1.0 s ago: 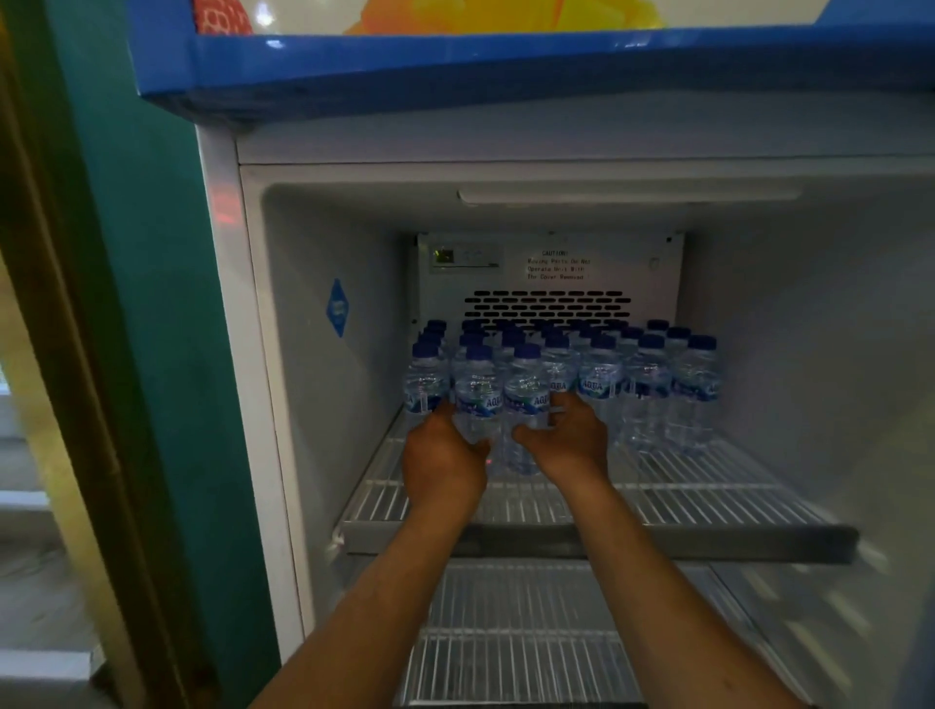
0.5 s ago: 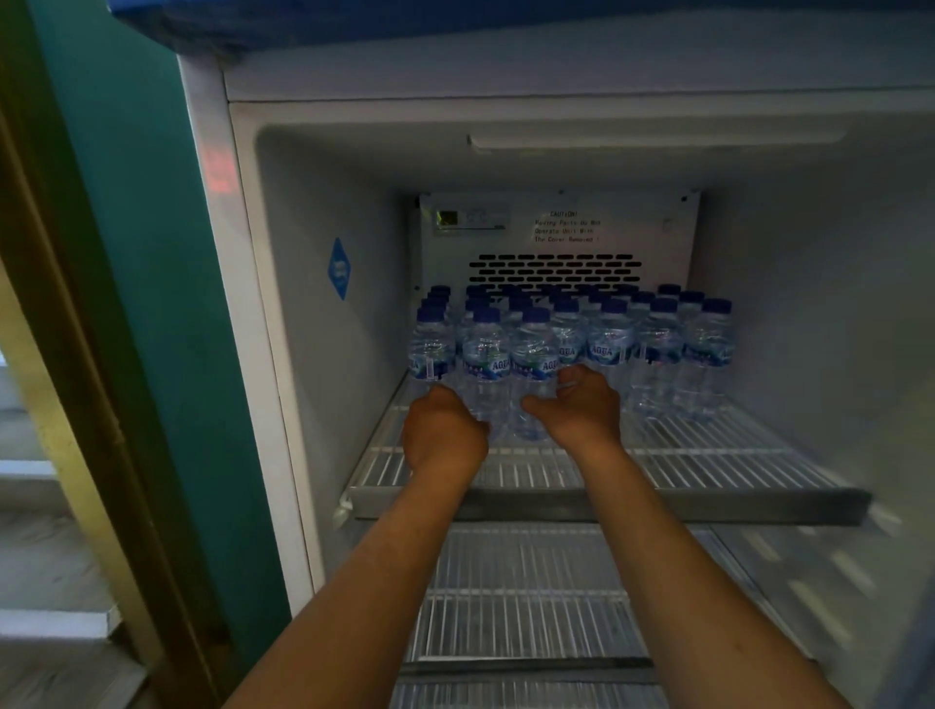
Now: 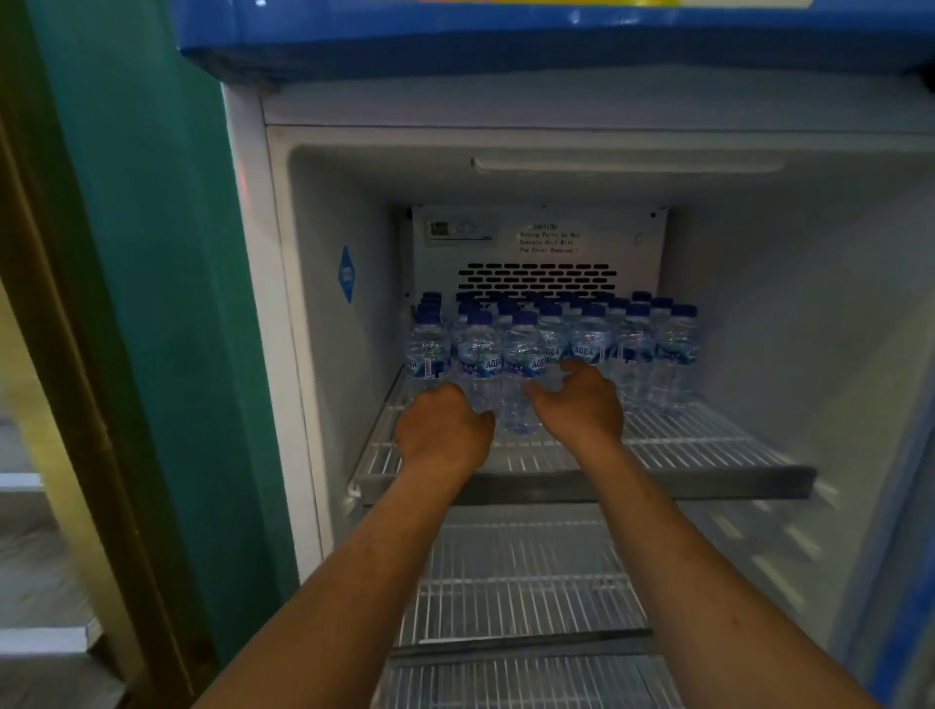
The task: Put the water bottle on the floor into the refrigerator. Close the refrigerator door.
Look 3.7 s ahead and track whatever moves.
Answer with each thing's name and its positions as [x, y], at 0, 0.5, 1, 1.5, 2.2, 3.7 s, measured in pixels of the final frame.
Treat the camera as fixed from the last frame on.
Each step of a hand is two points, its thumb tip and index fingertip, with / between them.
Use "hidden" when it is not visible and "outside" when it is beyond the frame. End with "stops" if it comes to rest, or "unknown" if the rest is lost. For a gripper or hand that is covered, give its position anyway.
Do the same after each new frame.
blue-framed glass refrigerator door: [909, 629] [909, 629] [909, 629] [909, 629] outside [651, 520]
left hand: [489, 407]/[458, 412] [480, 603]/[438, 497] unknown
right hand: [524, 378]/[563, 359] [592, 555]/[626, 488] unknown

